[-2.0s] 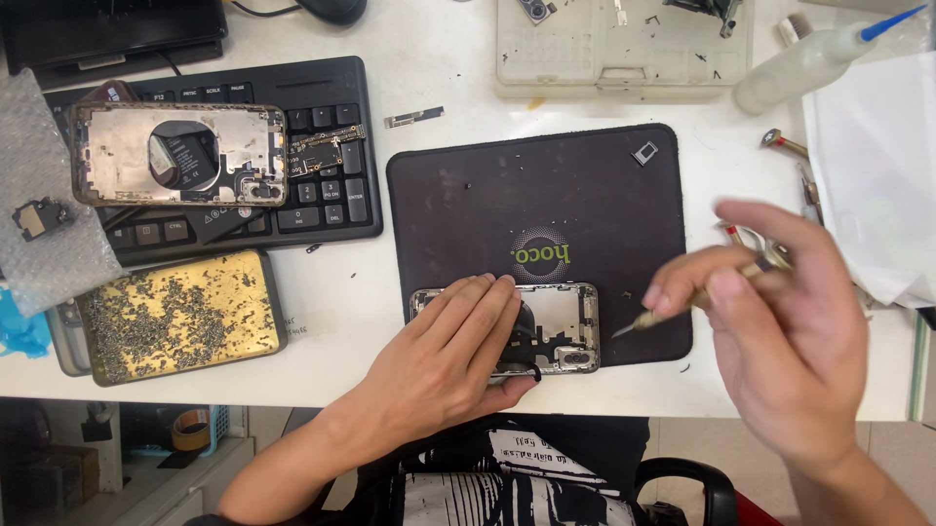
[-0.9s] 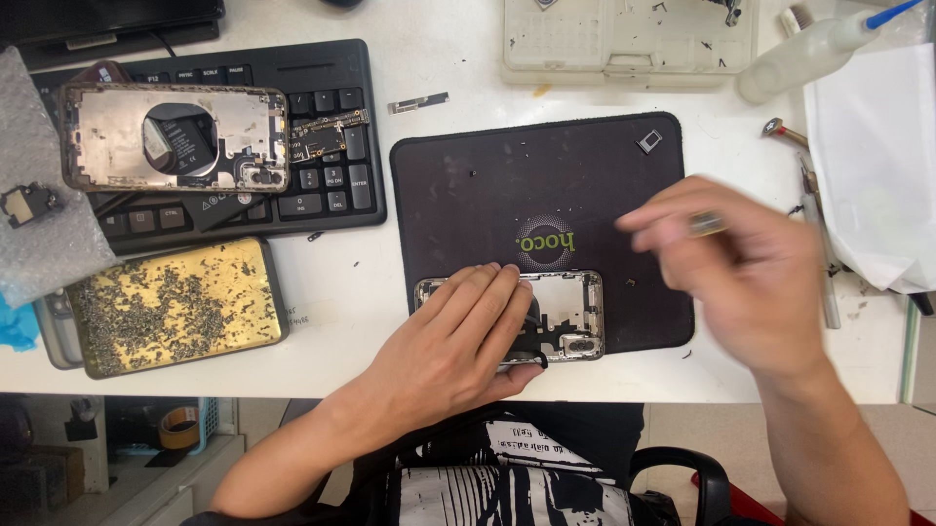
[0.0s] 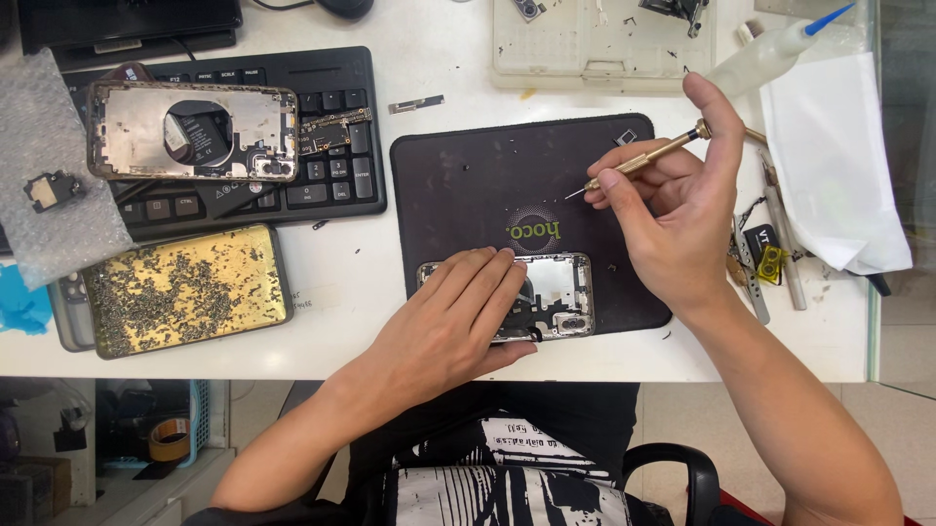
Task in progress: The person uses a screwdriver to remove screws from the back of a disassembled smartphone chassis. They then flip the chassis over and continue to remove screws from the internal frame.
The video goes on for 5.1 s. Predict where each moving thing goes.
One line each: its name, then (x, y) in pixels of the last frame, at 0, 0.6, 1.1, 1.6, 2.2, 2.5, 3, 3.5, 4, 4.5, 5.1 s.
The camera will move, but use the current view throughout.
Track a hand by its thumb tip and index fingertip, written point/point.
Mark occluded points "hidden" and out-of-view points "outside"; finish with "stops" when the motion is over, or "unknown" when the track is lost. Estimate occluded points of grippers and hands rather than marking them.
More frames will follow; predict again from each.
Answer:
gold precision screwdriver: (645, 159) (635, 165) (625, 199) (626, 200) (643, 277) (589, 307) (560, 292) (558, 293) (549, 285) stops
right hand: (608, 171)/(681, 95) (606, 180)/(662, 110) (600, 208)/(651, 135) (602, 209)/(658, 132) (624, 273)/(648, 272) (586, 316)/(602, 321) (573, 313)/(571, 314) (571, 314)/(563, 307) (555, 311)/(547, 296) (558, 326)/(549, 288) (555, 320)/(545, 286)

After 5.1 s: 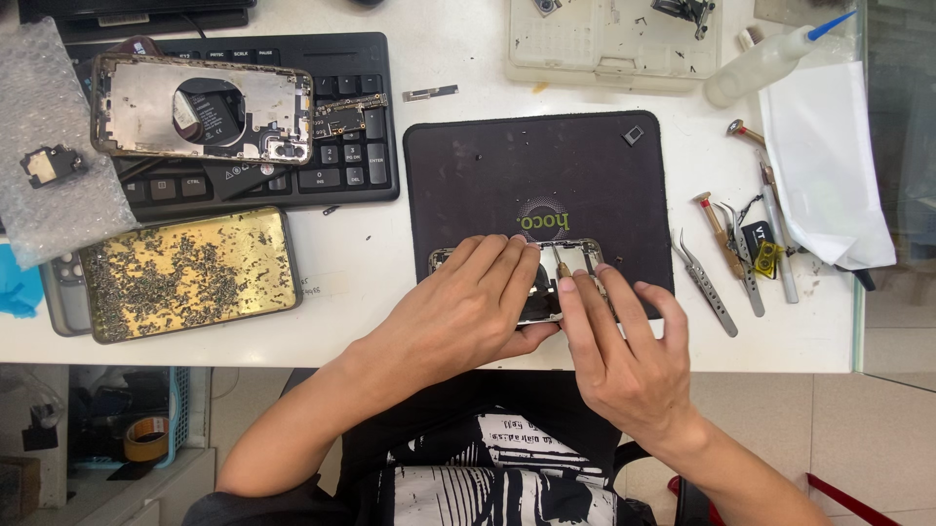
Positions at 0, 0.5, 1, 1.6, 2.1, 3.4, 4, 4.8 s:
gold precision screwdriver: (566, 276) (564, 277) (562, 273) (562, 274) (667, 192) (610, 235) (606, 238) (599, 241)
left hand: (554, 332)/(523, 251) (552, 334)/(522, 251) (551, 331)/(525, 248) (549, 329)/(524, 245) (555, 331)/(545, 246) (531, 285)/(526, 273) (529, 283)/(522, 278) (526, 284)/(517, 279)
right hand: (573, 310)/(566, 276) (573, 315)/(564, 278) (573, 315)/(565, 276) (571, 316)/(565, 282) (653, 177)/(699, 140) (598, 228)/(636, 169) (593, 232)/(628, 173) (584, 238)/(620, 179)

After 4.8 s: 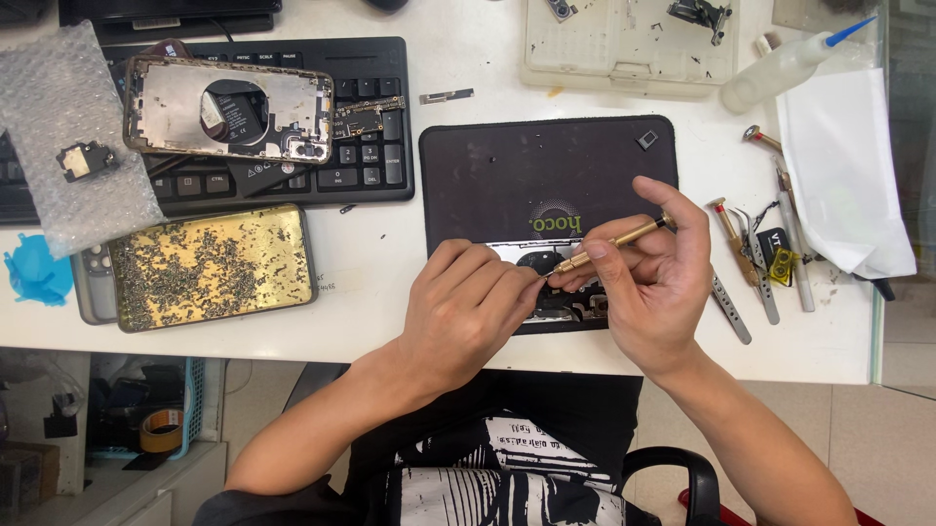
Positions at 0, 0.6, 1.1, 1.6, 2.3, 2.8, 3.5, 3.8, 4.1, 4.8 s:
gold precision screwdriver: (611, 244) (653, 272) (601, 296) (604, 291) (592, 280) (591, 282) (588, 285) (586, 282) stops
left hand: (537, 285)/(528, 280) (542, 324)/(525, 238) (538, 331)/(534, 251) (540, 333)/(533, 243) (544, 332)/(535, 243) (545, 333)/(538, 246) stops
right hand: (596, 241)/(634, 183) (633, 263)/(677, 244) (597, 310)/(610, 305) (606, 311)/(616, 303) (592, 304)/(602, 294) (590, 303)/(598, 291) (590, 313)/(603, 285) (593, 313)/(598, 281) stops

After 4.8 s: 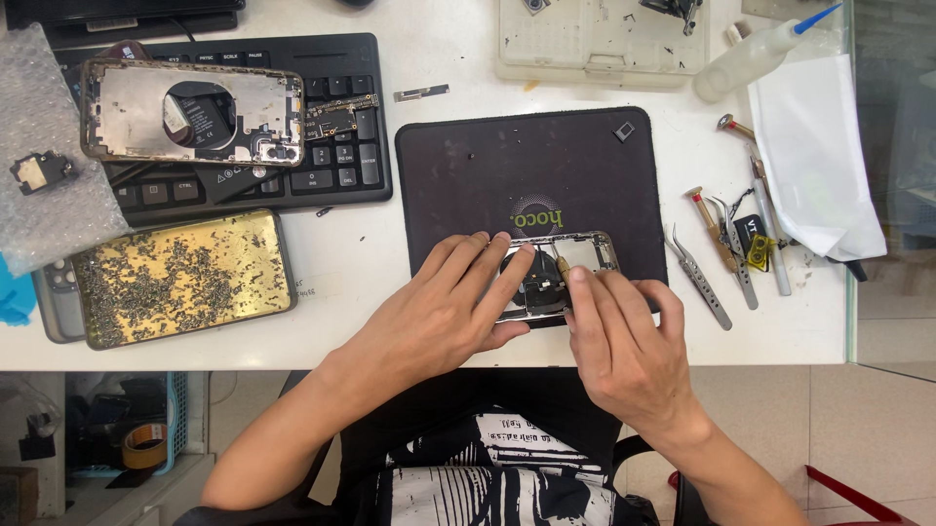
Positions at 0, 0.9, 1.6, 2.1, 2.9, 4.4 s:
gold precision screwdriver: (566, 273) (562, 274) (695, 307) (572, 215) (631, 190) (588, 230)
left hand: (526, 331)/(522, 247) (521, 330)/(513, 247) (507, 340)/(499, 262) (505, 316)/(495, 258) (495, 306)/(499, 249) (494, 304)/(501, 251)
right hand: (577, 309)/(580, 268) (565, 301)/(571, 265) (736, 315)/(788, 266) (548, 233)/(544, 202) (593, 178)/(586, 167) (558, 234)/(551, 222)

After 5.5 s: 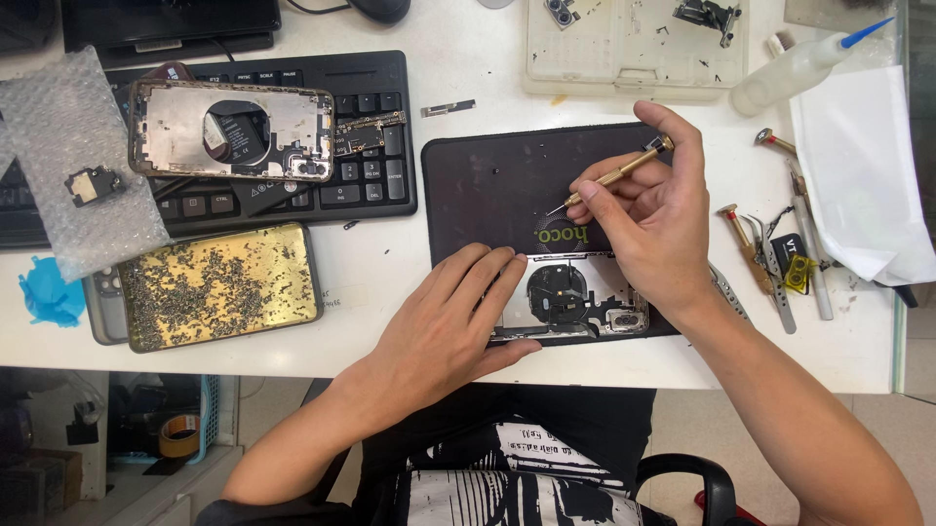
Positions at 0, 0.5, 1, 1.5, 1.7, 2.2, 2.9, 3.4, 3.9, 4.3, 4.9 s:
gold precision screwdriver: (614, 177) (614, 180) (621, 181) (623, 183) (622, 183) (622, 183) (619, 184) (651, 244) (553, 307) (548, 296) (550, 285)
right hand: (587, 185)/(636, 109) (591, 188)/(638, 111) (596, 190)/(647, 113) (596, 192)/(646, 115) (595, 193)/(645, 116) (595, 193)/(644, 116) (593, 192)/(646, 116) (625, 244)/(678, 237) (558, 338)/(565, 344) (551, 333)/(553, 321) (562, 314)/(557, 306)

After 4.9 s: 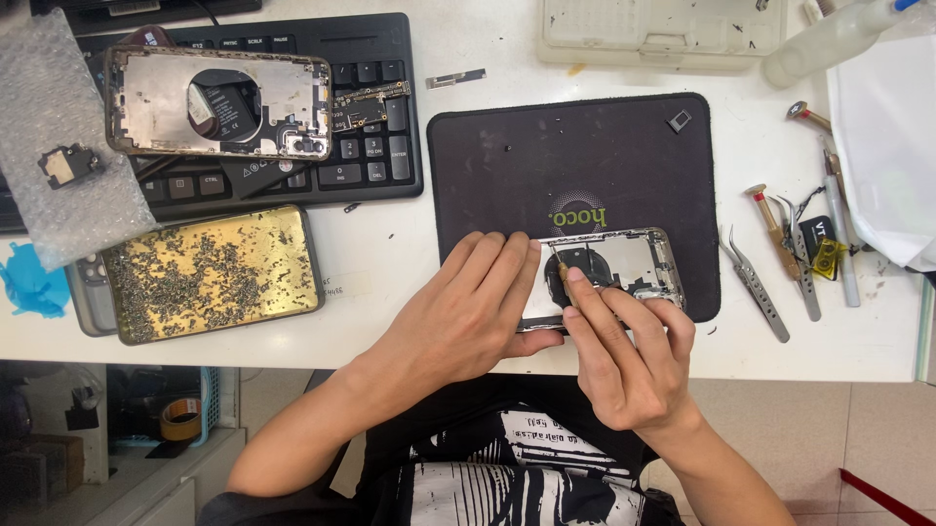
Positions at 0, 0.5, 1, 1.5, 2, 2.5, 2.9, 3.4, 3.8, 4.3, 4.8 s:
gold precision screwdriver: (567, 281) (568, 282) (564, 280) (562, 282) (561, 282) (559, 280) (559, 279) (555, 266) (559, 276) (563, 290) (741, 287)
left hand: (560, 343)/(524, 244) (559, 345)/(523, 245) (560, 342)/(527, 248) (552, 342)/(527, 249) (552, 345)/(528, 251) (545, 338)/(529, 247) (548, 343)/(526, 249) (547, 341)/(524, 252) (550, 345)/(523, 253) (553, 346)/(531, 253) (548, 343)/(550, 263)
right hand: (580, 312)/(576, 304) (584, 308)/(575, 302) (568, 313)/(568, 304) (576, 326)/(566, 293) (562, 325)/(560, 291) (562, 330)/(555, 294) (556, 325)/(560, 293) (562, 329)/(559, 294) (561, 324)/(561, 295) (578, 348)/(567, 323) (788, 302)/(783, 261)

